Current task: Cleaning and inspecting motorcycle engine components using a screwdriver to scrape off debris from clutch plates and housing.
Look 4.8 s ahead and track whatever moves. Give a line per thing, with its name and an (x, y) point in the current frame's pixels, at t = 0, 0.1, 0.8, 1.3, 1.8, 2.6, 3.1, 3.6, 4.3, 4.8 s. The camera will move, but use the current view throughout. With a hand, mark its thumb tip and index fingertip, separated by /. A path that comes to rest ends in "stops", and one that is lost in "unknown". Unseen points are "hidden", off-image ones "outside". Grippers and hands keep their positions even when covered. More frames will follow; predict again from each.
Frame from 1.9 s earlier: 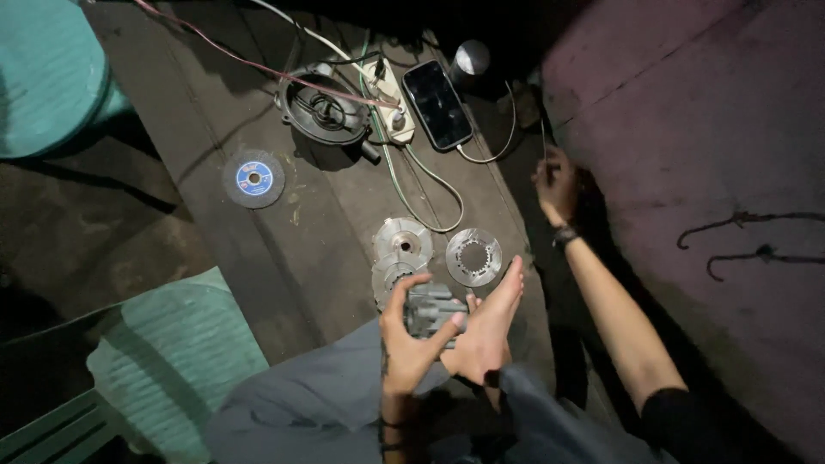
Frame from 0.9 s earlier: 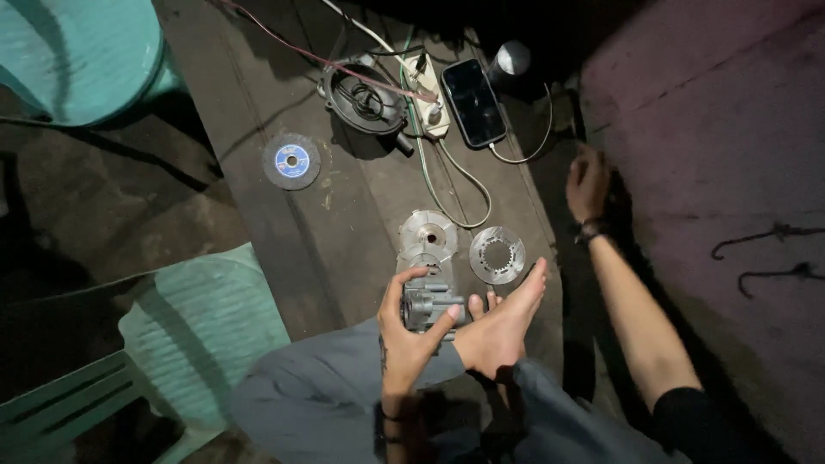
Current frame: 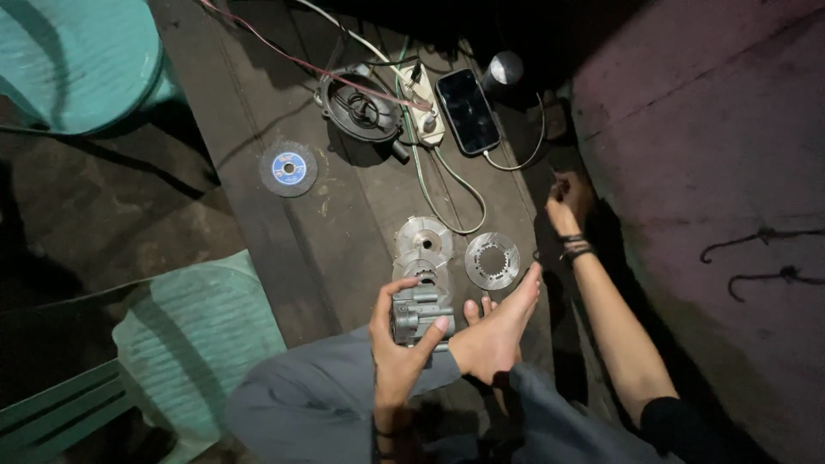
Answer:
silver carburetor body: (421, 317) (417, 321) (360, 314) (356, 270) (359, 268) (345, 271) (341, 287) stops
black-handled screwdriver: (561, 189) (563, 192) (508, 236) hidden hidden (508, 235) stops
abrasive disc with blue label: (289, 169) (289, 169) (289, 169) (289, 169) (290, 163) (309, 186) (414, 217) (437, 222) (503, 207) (513, 211)
left hand: (444, 326)/(418, 283) (442, 329)/(416, 285) (390, 323)/(354, 282) (370, 285)/(348, 249) (385, 286)/(360, 247) (381, 270)/(359, 253) (671, 364)/(629, 370) (691, 381)/(667, 370) (405, 252)/(408, 245) (414, 262)/(414, 249)
right hand: (558, 189)/(557, 179) (561, 196)/(563, 183) (506, 240)/(509, 228) (437, 213)/(431, 200) (318, 192)/(302, 159) (316, 210)/(315, 188) (458, 209)/(409, 190) (480, 211)/(426, 200) (553, 178)/(488, 177) (546, 194)/(496, 178)

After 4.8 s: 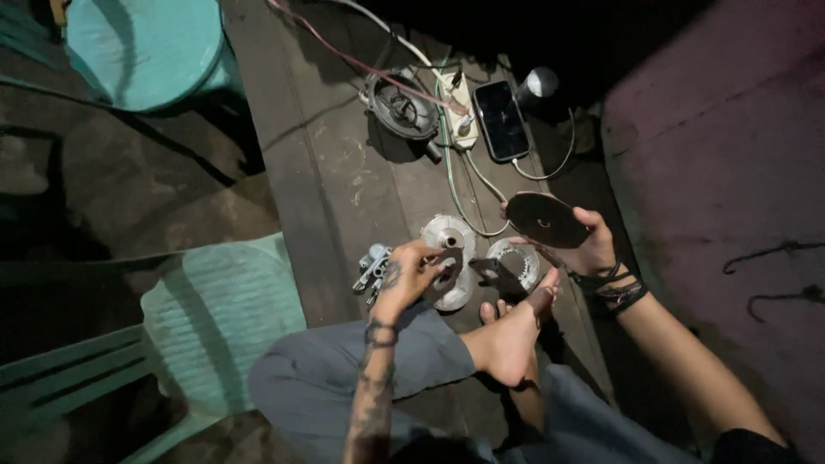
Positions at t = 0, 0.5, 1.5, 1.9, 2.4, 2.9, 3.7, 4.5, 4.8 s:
abrasive disc with blue label: (547, 220) (514, 267) (538, 338) (535, 327) (529, 337) (521, 367) (555, 352) (541, 360) (543, 357)
ring-shaped clutch plate: (443, 277) (432, 282) (450, 312) (446, 316) (447, 321) (448, 322) (449, 312) (458, 317) (467, 315)
left hand: (441, 267)/(442, 254) (378, 283)/(411, 236) (404, 332)/(431, 260) (395, 331)/(372, 271) (395, 341)/(390, 296) (393, 346)/(384, 294) (410, 340)/(398, 269) (436, 341)/(411, 286) (425, 335)/(434, 264)
right hand: (580, 208)/(531, 190) (525, 323)/(484, 249) (533, 404)/(504, 338) (529, 384)/(507, 329) (528, 402)/(498, 341) (519, 428)/(490, 355) (562, 409)/(523, 347) (527, 395)/(506, 345) (532, 402)/(513, 349)

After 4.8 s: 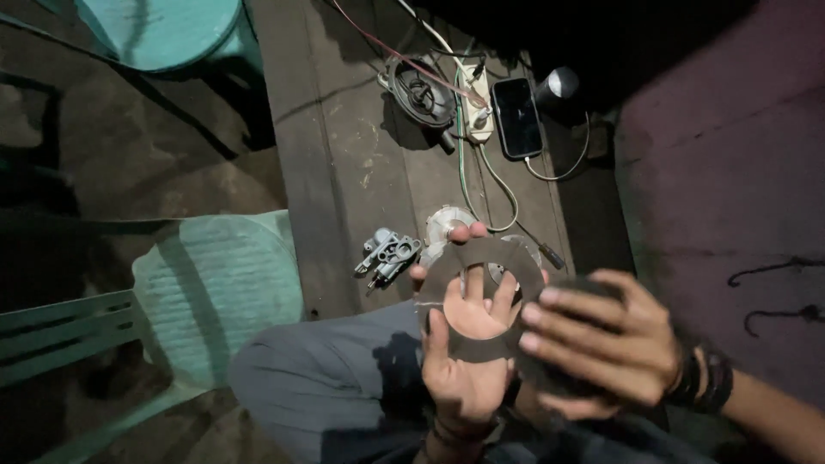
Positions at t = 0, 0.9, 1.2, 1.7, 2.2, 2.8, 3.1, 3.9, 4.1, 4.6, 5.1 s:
abrasive disc with blue label: (576, 338) (578, 328) (564, 354) (557, 361) (565, 349) (565, 361) (570, 349) (581, 328) (581, 326) (578, 341) (564, 354)
ring-shaped clutch plate: (482, 299) (470, 301) (475, 306) stops
left hand: (442, 314)/(454, 244) (418, 321)/(444, 263) (423, 329)/(454, 265) (425, 328)/(455, 262) (431, 339)/(411, 305) (407, 325)/(452, 263) (404, 322)/(452, 275) (406, 320)/(446, 262) (405, 323)/(408, 299) (413, 325)/(416, 304) (411, 321)/(453, 270)
right hand: (539, 391)/(526, 337) (543, 380)/(528, 328) (536, 405)/(516, 354) (534, 414)/(512, 364) (545, 409)/(521, 353) (546, 411)/(523, 356) (547, 405)/(522, 353) (555, 391)/(534, 335) (550, 381)/(534, 328) (547, 399)/(527, 345) (542, 401)/(519, 360)

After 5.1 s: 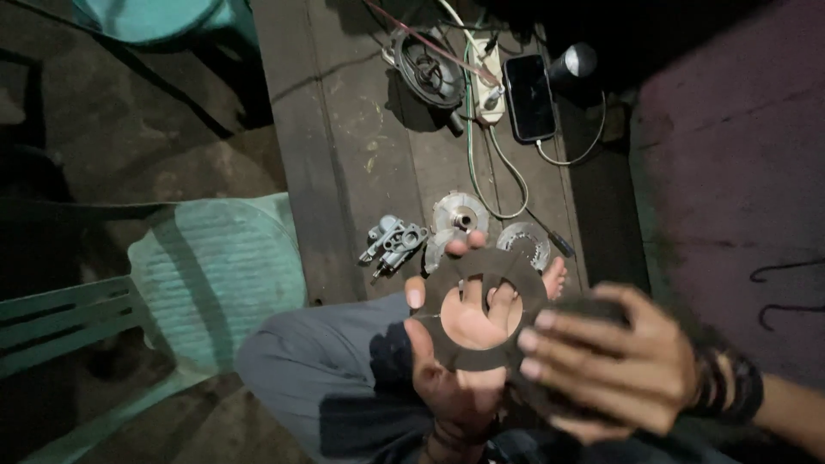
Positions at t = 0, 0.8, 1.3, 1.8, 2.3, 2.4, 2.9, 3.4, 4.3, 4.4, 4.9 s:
abrasive disc with blue label: (576, 360) (591, 340) (626, 285) (625, 320) (583, 328) (580, 332) (591, 326) (581, 345) (599, 307) (653, 273) (608, 299)
ring-shaped clutch plate: (481, 311) (474, 311) (469, 310) (479, 301) (484, 312) (486, 316) (480, 315) (467, 308) (466, 302) (462, 309) (476, 277)
left hand: (415, 324)/(460, 270) (411, 328)/(412, 305) (403, 316)/(409, 277) (419, 297)/(447, 237) (432, 287)/(469, 247) (433, 290)/(475, 252) (422, 292)/(463, 250) (405, 296)/(436, 250) (399, 308)/(417, 259) (393, 315)/(442, 244) (437, 307)/(426, 229)
right hand: (551, 408)/(528, 365) (559, 398)/(535, 342) (574, 339)/(577, 282) (589, 379)/(574, 322) (552, 379)/(527, 331) (552, 388)/(528, 334) (552, 373)/(536, 326) (550, 393)/(529, 344) (552, 358)/(541, 304) (586, 317)/(599, 261) (686, 282)/(552, 258)

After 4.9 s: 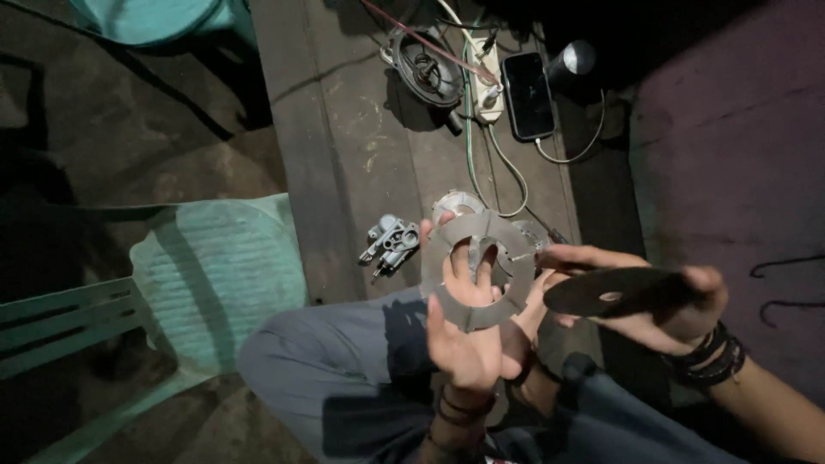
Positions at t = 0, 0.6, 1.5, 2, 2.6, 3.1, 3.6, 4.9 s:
abrasive disc with blue label: (611, 293) (616, 274) (591, 331) (583, 348) (599, 320) (596, 335) (583, 355) (620, 315)
ring-shaped clutch plate: (478, 271) (483, 298) (493, 293) (490, 299) (485, 301) (478, 304) (479, 307) (487, 310)
left hand: (438, 301)/(428, 224) (437, 290)/(439, 232) (448, 302)/(471, 311) (441, 306)/(478, 335) (434, 308)/(458, 326) (423, 310)/(451, 327) (425, 313)/(452, 335) (433, 316)/(464, 340)
right hand: (690, 275)/(555, 252) (702, 257)/(562, 257) (556, 382)/(544, 328) (545, 394)/(532, 345) (562, 355)/(545, 321) (551, 377)/(543, 333) (550, 397)/(533, 349) (578, 356)/(572, 311)

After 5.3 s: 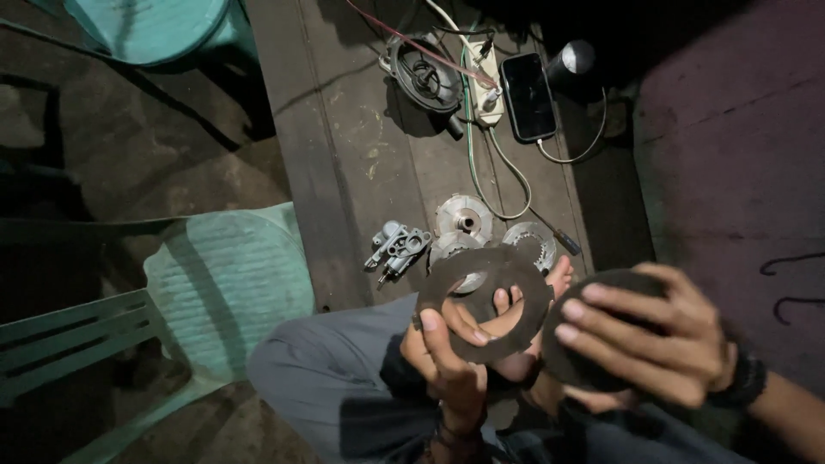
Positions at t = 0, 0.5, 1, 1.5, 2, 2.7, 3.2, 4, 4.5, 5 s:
abrasive disc with blue label: (611, 330) (601, 290) (598, 311) (599, 323) (589, 343) (604, 314) (582, 329) (555, 363) (577, 333) (577, 353)
ring-shaped clutch plate: (483, 305) (470, 264) (471, 279) (489, 302) (489, 298) (487, 295) (485, 298) (478, 299) (477, 302) (478, 312)
left hand: (433, 319)/(458, 332) (452, 307)/(441, 261) (491, 322)/(458, 279) (477, 338)/(441, 263) (472, 328)/(433, 268) (474, 331)/(425, 276) (473, 330)/(428, 271) (466, 326)/(420, 271) (465, 328)/(420, 272) (478, 340)/(421, 283)
right hand: (571, 388)/(564, 335) (555, 334)/(557, 284) (558, 356)/(556, 311) (559, 364)/(548, 326) (544, 370)/(535, 343) (561, 357)/(551, 314) (553, 364)/(536, 325) (537, 384)/(514, 368) (544, 372)/(531, 331) (555, 388)/(530, 355)

